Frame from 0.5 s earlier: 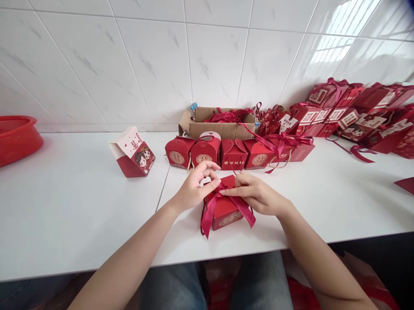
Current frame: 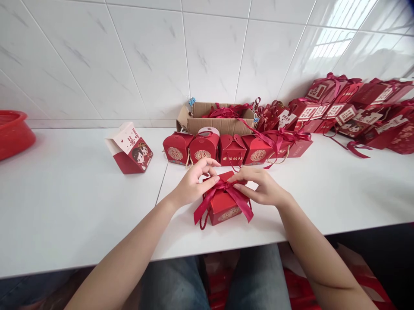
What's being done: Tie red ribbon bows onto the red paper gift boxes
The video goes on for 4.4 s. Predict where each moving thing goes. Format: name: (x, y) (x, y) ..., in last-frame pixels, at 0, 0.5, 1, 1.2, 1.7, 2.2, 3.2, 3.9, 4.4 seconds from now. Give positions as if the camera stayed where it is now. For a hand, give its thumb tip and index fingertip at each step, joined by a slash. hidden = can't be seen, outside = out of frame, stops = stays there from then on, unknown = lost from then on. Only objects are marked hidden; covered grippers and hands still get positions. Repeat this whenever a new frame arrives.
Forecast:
red paper gift box with cord handles: (223, 203) (223, 201) (223, 201) (225, 204) (227, 204) (227, 204) (230, 204) (230, 189) (225, 186)
red satin ribbon bow: (222, 185) (220, 185) (220, 182) (219, 185) (219, 186) (222, 189) (229, 191) (220, 176) (220, 172)
left hand: (218, 177)/(220, 169) (216, 178)/(218, 172) (214, 171)/(214, 171) (218, 190)/(211, 187) (215, 189)/(216, 186) (211, 196)/(194, 209) (220, 202)/(226, 201) (220, 193)/(217, 181) (213, 164)/(209, 163)
right hand: (237, 186)/(228, 184) (242, 190)/(225, 189) (246, 190)/(224, 182) (247, 191)/(221, 183) (242, 192)/(221, 191) (238, 192)/(217, 184) (246, 186)/(234, 183) (239, 170)/(233, 168) (232, 171)/(232, 164)

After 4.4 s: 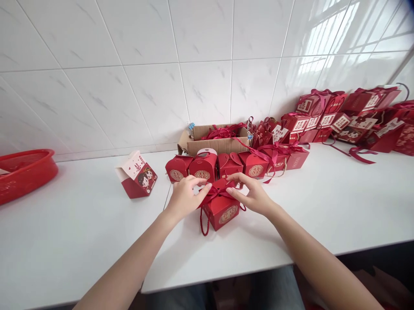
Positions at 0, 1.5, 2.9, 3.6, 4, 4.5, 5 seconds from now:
left hand: (210, 185)/(208, 183) (212, 189)/(213, 195) (199, 182)/(197, 201) (209, 207)/(193, 219) (203, 202)/(192, 214) (240, 207)/(245, 203) (213, 217)/(216, 217)
right hand: (228, 190)/(228, 183) (232, 203)/(216, 206) (237, 173)/(233, 184) (211, 182)/(216, 186) (214, 181)/(219, 185) (232, 189)/(234, 181) (234, 182)/(234, 180)

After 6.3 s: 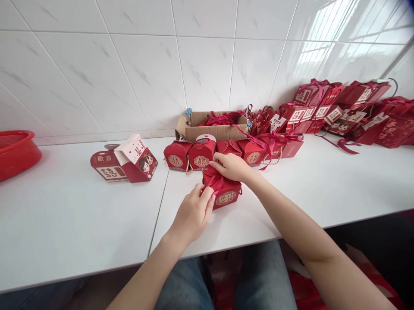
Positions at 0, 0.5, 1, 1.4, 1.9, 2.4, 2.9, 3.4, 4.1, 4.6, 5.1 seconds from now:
left hand: (211, 196)/(213, 199) (210, 206)/(212, 214) (214, 207)/(215, 210) (194, 177)/(194, 183) (212, 175)/(205, 160) (213, 184)/(207, 167) (202, 167)/(207, 169) (210, 168)/(210, 172) (208, 171)/(206, 178) (206, 168)/(204, 169) (221, 178)/(219, 179)
right hand: (211, 162)/(218, 167) (211, 163)/(214, 166) (211, 164)/(217, 167) (232, 147)/(238, 157) (231, 172)/(228, 163) (239, 200)/(246, 205) (246, 189)/(251, 192) (230, 172)/(224, 160) (232, 181)/(215, 182) (231, 181)/(224, 168) (230, 176)/(234, 179)

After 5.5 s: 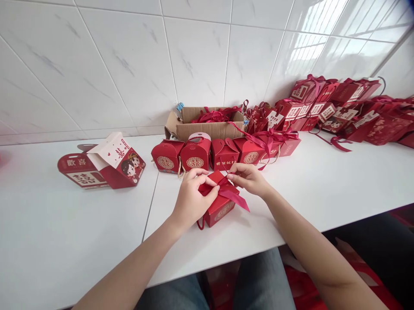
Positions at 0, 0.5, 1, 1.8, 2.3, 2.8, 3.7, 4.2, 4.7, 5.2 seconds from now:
red paper gift box with cord handles: (218, 201) (218, 202) (218, 202) (218, 202) (215, 202) (219, 189) (222, 191) stops
red satin ribbon bow: (223, 187) (224, 187) (223, 187) (223, 187) (215, 186) (216, 175) stops
left hand: (217, 186)/(216, 188) (217, 188)/(217, 193) (217, 186)/(216, 189) (217, 187)/(215, 192) (193, 180)/(190, 196) (207, 188)/(204, 188) (207, 182)/(206, 188) (207, 184)/(204, 190) (205, 185)/(195, 193) (200, 179)/(197, 187)
right hand: (227, 177)/(232, 181) (229, 175)/(235, 181) (236, 172)/(227, 176) (231, 175)/(230, 176) (243, 196)/(240, 190) (238, 192)/(241, 182) (234, 167)/(233, 155) (218, 175)/(223, 162) (218, 176)/(223, 164) (232, 164)/(232, 158)

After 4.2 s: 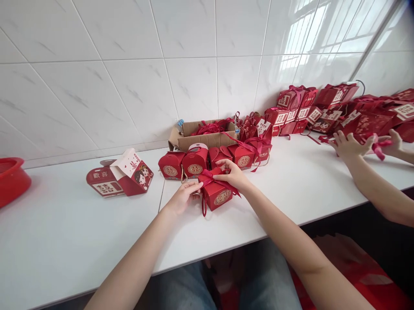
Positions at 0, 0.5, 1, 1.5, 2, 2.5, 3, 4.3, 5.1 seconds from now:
left hand: (204, 184)/(202, 190) (203, 185)/(196, 193) (199, 181)/(197, 188) (208, 169)/(205, 174) (204, 171)/(202, 176) (202, 172)/(200, 178) (204, 173)/(202, 177) (206, 169)/(199, 177) (205, 174)/(200, 176)
right hand: (213, 177)/(217, 166) (214, 178)/(217, 168) (224, 167)/(224, 162) (227, 169)/(226, 170) (223, 166)/(229, 174) (225, 165)/(231, 175) (224, 168)/(225, 172) (224, 173)/(223, 160) (225, 171)/(226, 167)

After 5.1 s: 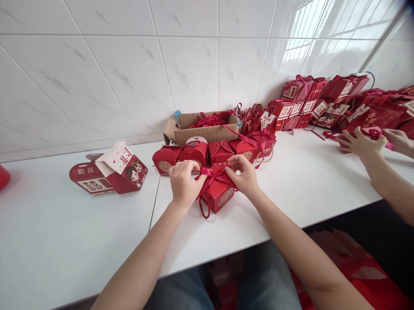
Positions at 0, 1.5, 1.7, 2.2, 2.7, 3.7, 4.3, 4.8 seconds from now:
left hand: (204, 171)/(199, 174) (206, 170)/(201, 167) (205, 171)/(201, 167) (207, 172)/(200, 171) (204, 173)/(196, 170) (194, 174)/(197, 175) (184, 165)/(187, 166) (213, 179)/(212, 171)
right hand: (226, 169)/(228, 164) (230, 171)/(225, 166) (221, 181)/(217, 175) (217, 182)/(218, 183) (218, 183)/(220, 185) (236, 170)/(238, 167) (240, 161)/(244, 160) (231, 174)/(231, 171)

